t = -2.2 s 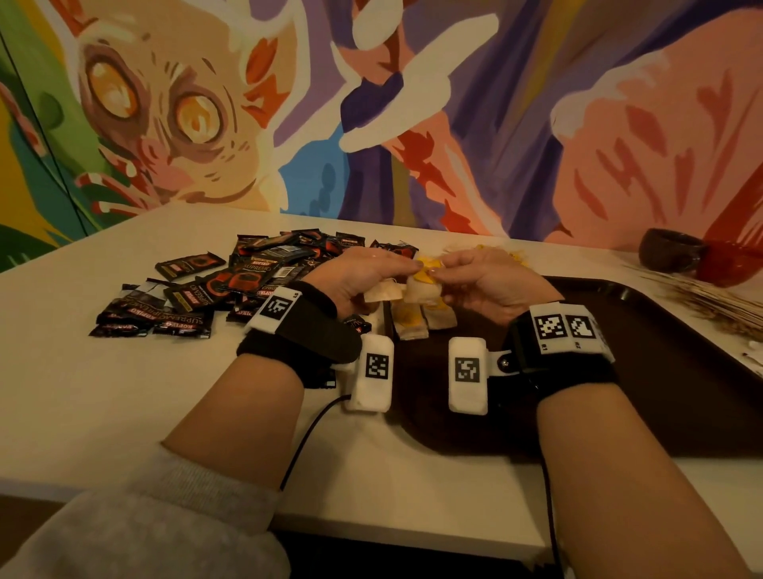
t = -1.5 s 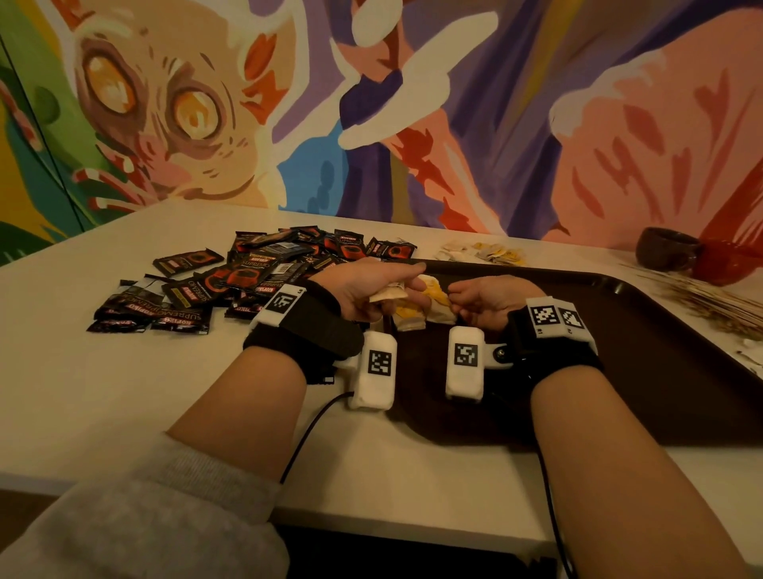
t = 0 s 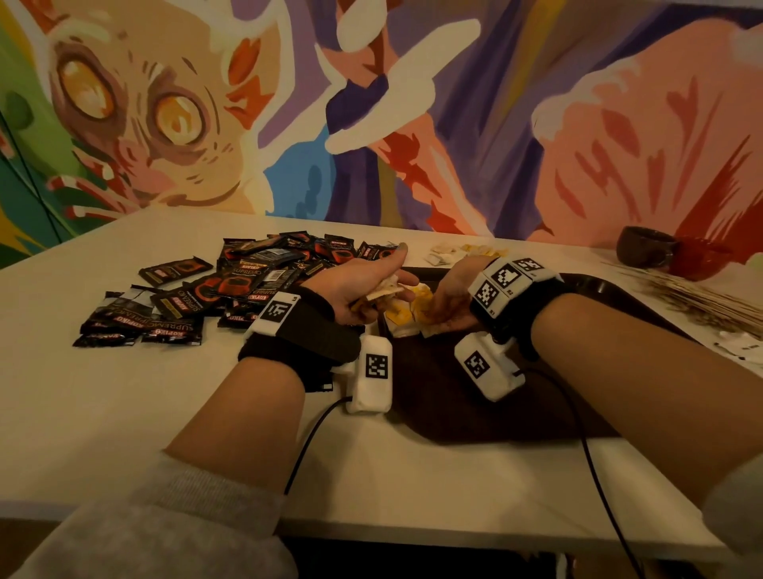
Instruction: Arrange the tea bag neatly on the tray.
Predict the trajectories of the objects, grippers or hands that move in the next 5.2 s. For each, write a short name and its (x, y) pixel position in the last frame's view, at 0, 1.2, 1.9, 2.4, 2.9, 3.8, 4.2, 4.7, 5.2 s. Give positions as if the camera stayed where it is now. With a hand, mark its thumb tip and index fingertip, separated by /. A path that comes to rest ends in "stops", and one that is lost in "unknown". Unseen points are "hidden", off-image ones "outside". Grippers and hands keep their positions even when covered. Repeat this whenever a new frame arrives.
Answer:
tea bag with yellow tag: (384, 290) (490, 224) (442, 219) (479, 215) (473, 227) (462, 206) (425, 234) (421, 265) (400, 314)
left hand: (405, 245)/(417, 284) (353, 239)/(364, 236) (448, 276)/(462, 291) (404, 202)/(399, 227) (395, 212)/(391, 214) (408, 228)/(428, 233) (395, 228)/(412, 241) (389, 235)/(388, 246) (395, 295)/(388, 289)
right hand: (438, 313)/(438, 311) (495, 234)/(491, 206) (447, 215)/(439, 225) (461, 216)/(463, 223) (466, 221)/(470, 218) (461, 209)/(453, 201) (416, 221)/(414, 219) (414, 265)/(413, 253) (403, 309)/(400, 297)

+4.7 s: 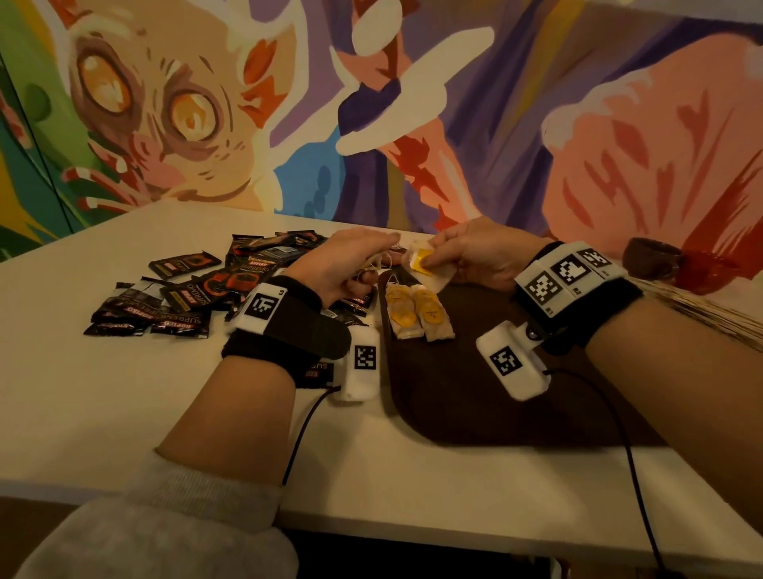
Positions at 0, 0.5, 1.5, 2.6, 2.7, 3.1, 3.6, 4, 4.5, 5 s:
tea bag with yellow tag: (428, 267) (406, 315) (408, 324) stops
tea bag with yellow TEA tag: hidden hidden hidden (394, 260) (399, 261) (417, 271) (419, 261) (429, 255) (443, 295) (440, 323)
tea bag with yellow TEA tag: hidden hidden hidden hidden hidden hidden hidden (393, 282) (384, 265) (383, 254)
left hand: (398, 236)/(396, 247) (401, 296)/(394, 290) (394, 246)/(393, 291) (379, 212)/(413, 247) (402, 232)/(420, 246) (410, 253)/(433, 252) (409, 248)/(430, 250) (396, 220)/(432, 248) (389, 236)/(409, 243) (396, 259)/(410, 242)
right hand: (421, 267)/(421, 255) (409, 311)/(406, 298) (416, 310)/(428, 310) (414, 254)/(413, 259) (412, 257)/(414, 263) (423, 268)/(429, 267) (437, 250)/(435, 257) (438, 250)/(437, 251) (445, 294)/(435, 283) (448, 322)/(433, 308)

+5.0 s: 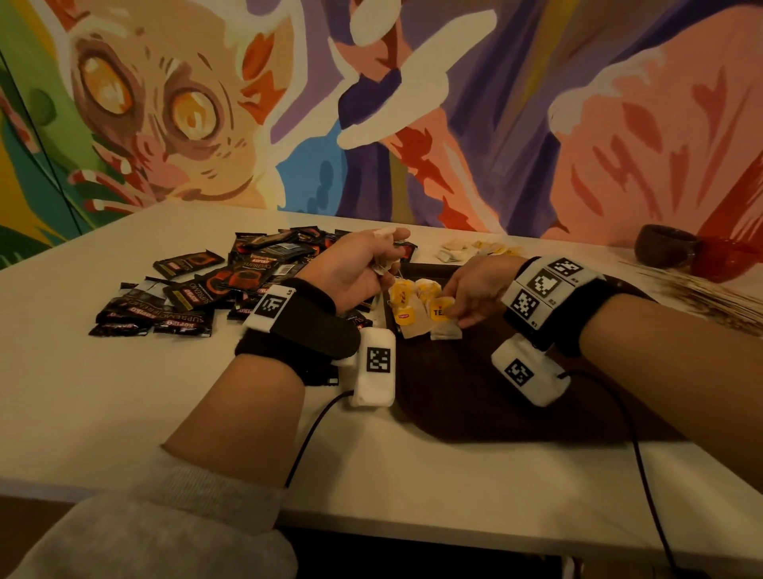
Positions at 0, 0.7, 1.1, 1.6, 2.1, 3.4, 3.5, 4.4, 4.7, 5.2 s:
tea bag with yellow TEA tag: (384, 248) (392, 234) (389, 232) (399, 223) (399, 226) (413, 231) (416, 232) (411, 324) stops
left hand: (398, 253)/(411, 235) (386, 212)/(419, 227) (378, 210)/(415, 222) (391, 224)/(404, 224) (388, 234)/(381, 206) (406, 243)/(408, 211) (410, 241)/(415, 217) (389, 262)/(404, 256) (406, 275)/(417, 284) (408, 260)/(415, 272)
right hand: (452, 316)/(437, 302) (418, 221)/(396, 257) (413, 282)/(399, 262) (490, 203)/(490, 177) (494, 213)/(492, 188) (417, 233)/(412, 218) (418, 237)/(414, 228) (417, 306)/(405, 294) (415, 313)/(413, 301) (458, 284)/(441, 276)

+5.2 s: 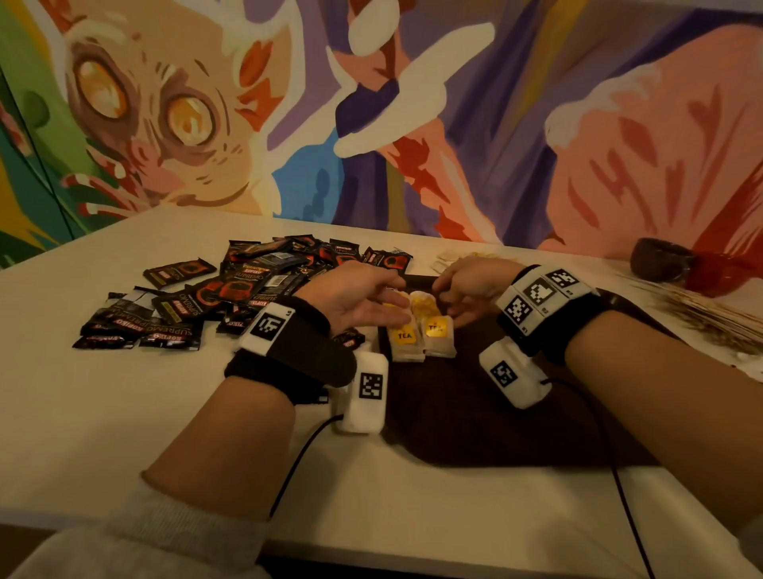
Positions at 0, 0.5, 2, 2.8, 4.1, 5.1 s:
bunch of tea bags: (459, 259) (459, 259) (473, 264) (484, 215) (418, 274) (406, 278)
left hand: (401, 275)/(408, 287) (453, 212)/(454, 220) (458, 275)/(451, 276) (466, 168)/(465, 197) (412, 228)/(436, 259) (411, 239)/(430, 258)
right hand: (452, 299)/(435, 290) (521, 267)/(505, 263) (467, 277)/(469, 272) (479, 218)/(481, 210) (422, 276)/(425, 256) (416, 262)/(408, 247)

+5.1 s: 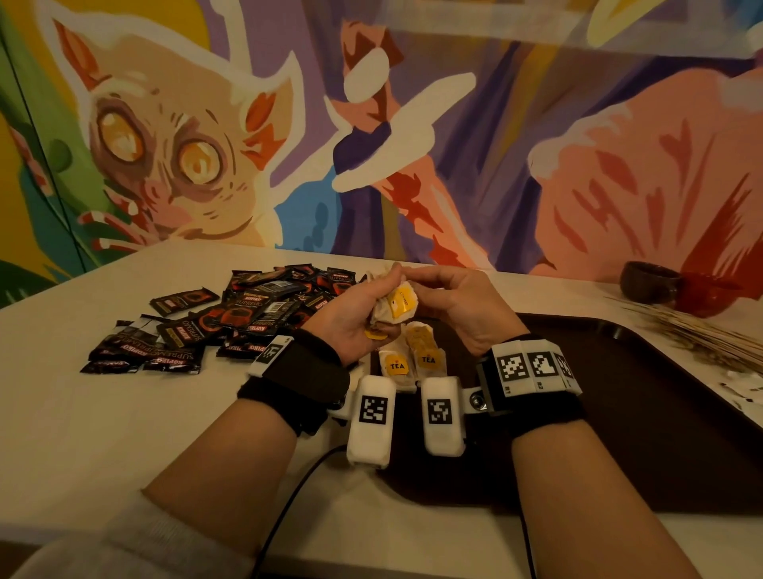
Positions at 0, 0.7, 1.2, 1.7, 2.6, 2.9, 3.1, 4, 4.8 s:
bunch of tea bags: (395, 301) (379, 307) (368, 324) (371, 330) (395, 321) (399, 332) (401, 332) (381, 312) (366, 304)
tea bag with yellow tag: hidden (431, 274) (436, 341) (432, 372) (438, 376) stops
tea bag with yellow TEA tag: hidden hidden hidden hidden (413, 300) (414, 306) (415, 307) (440, 275) (387, 265)
left hand: (399, 265)/(417, 282) (391, 279)/(399, 274) (398, 287)/(407, 302) (402, 298)/(409, 312) (411, 294)/(417, 283) (421, 307)/(428, 296) (424, 306)/(434, 293) (394, 273)/(401, 290) (376, 243)/(390, 272)
right hand: (404, 286)/(396, 272) (437, 282)/(439, 263) (438, 325)/(419, 324) (440, 359)/(418, 350) (432, 301)/(422, 290) (425, 306)/(421, 308) (424, 303)/(421, 308) (460, 262)/(449, 259) (399, 257)/(398, 256)

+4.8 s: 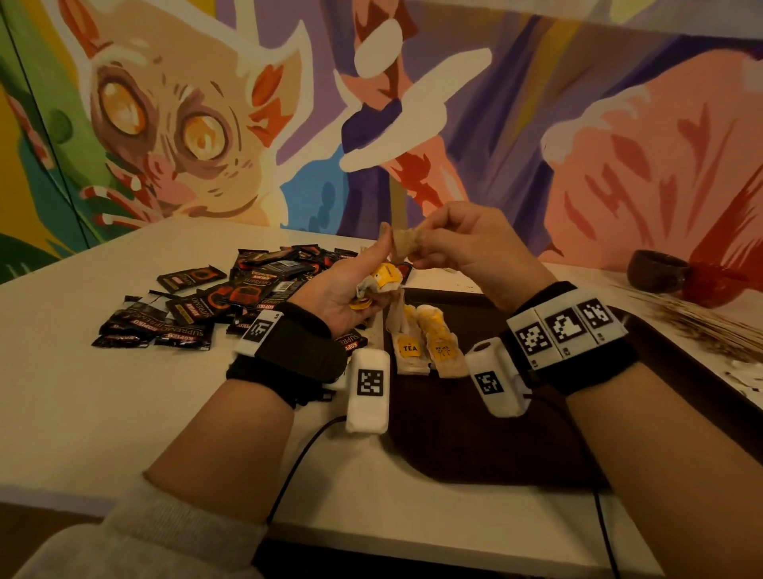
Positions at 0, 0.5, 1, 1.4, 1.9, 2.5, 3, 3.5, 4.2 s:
bunch of tea bags: (378, 284) (385, 285) (385, 291) (367, 328) (360, 304) (355, 285) (361, 288) (354, 285) (359, 302)
tea bag with yellow TEA tag: (404, 244) (402, 255) (427, 270) (451, 327) (427, 375) (403, 366) (403, 367) (404, 375) (404, 375)
tea bag with yellow tag: hidden hidden hidden hidden (382, 306) (375, 283) (381, 286) (379, 278) (405, 284)
left hand: (391, 223)/(404, 253) (397, 224)/(415, 252) (414, 236)/(419, 272) (395, 347)/(431, 334) (386, 290)/(390, 285) (376, 265)/(370, 260) (380, 270)/(376, 265) (372, 260)/(373, 258) (389, 282)/(403, 272)
right hand: (414, 237)/(414, 236) (400, 252)/(395, 220) (425, 266)/(416, 256) (445, 307)/(439, 305) (423, 349)/(414, 347) (406, 339)/(393, 331) (409, 334)/(397, 333) (410, 280)/(398, 279) (409, 274)/(402, 260)

